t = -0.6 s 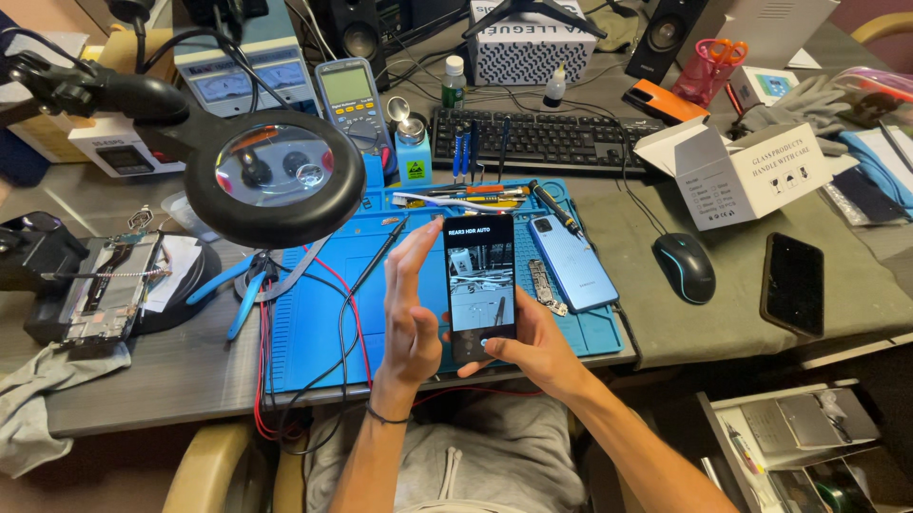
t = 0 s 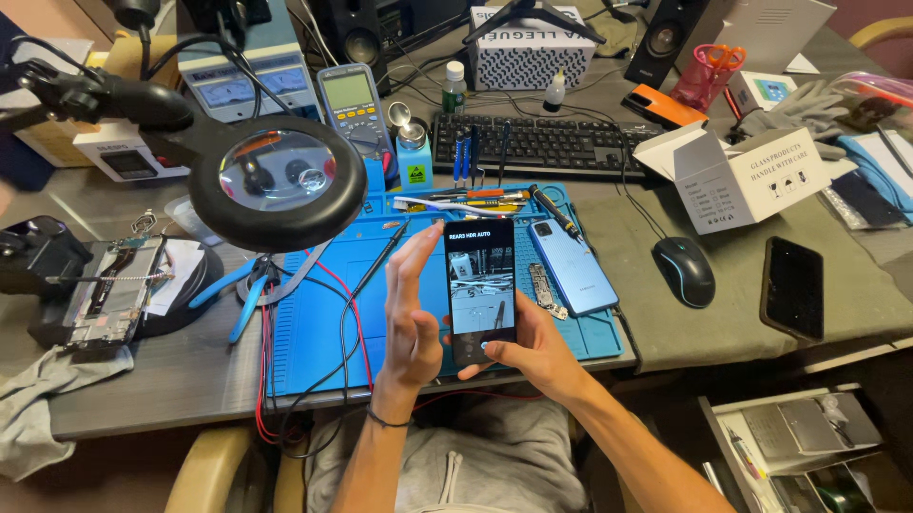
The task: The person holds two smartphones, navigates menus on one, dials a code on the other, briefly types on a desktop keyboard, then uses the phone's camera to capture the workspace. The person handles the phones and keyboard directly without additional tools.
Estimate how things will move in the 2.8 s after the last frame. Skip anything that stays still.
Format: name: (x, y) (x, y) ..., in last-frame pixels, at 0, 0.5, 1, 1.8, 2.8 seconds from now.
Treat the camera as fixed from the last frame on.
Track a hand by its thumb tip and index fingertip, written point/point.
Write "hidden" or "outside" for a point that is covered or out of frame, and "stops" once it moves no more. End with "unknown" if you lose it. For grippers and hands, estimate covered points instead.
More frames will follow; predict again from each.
left hand: (415, 329)/(439, 238) (421, 325)/(439, 242) (389, 298)/(421, 234) (390, 281)/(427, 238) (389, 282)/(426, 239)

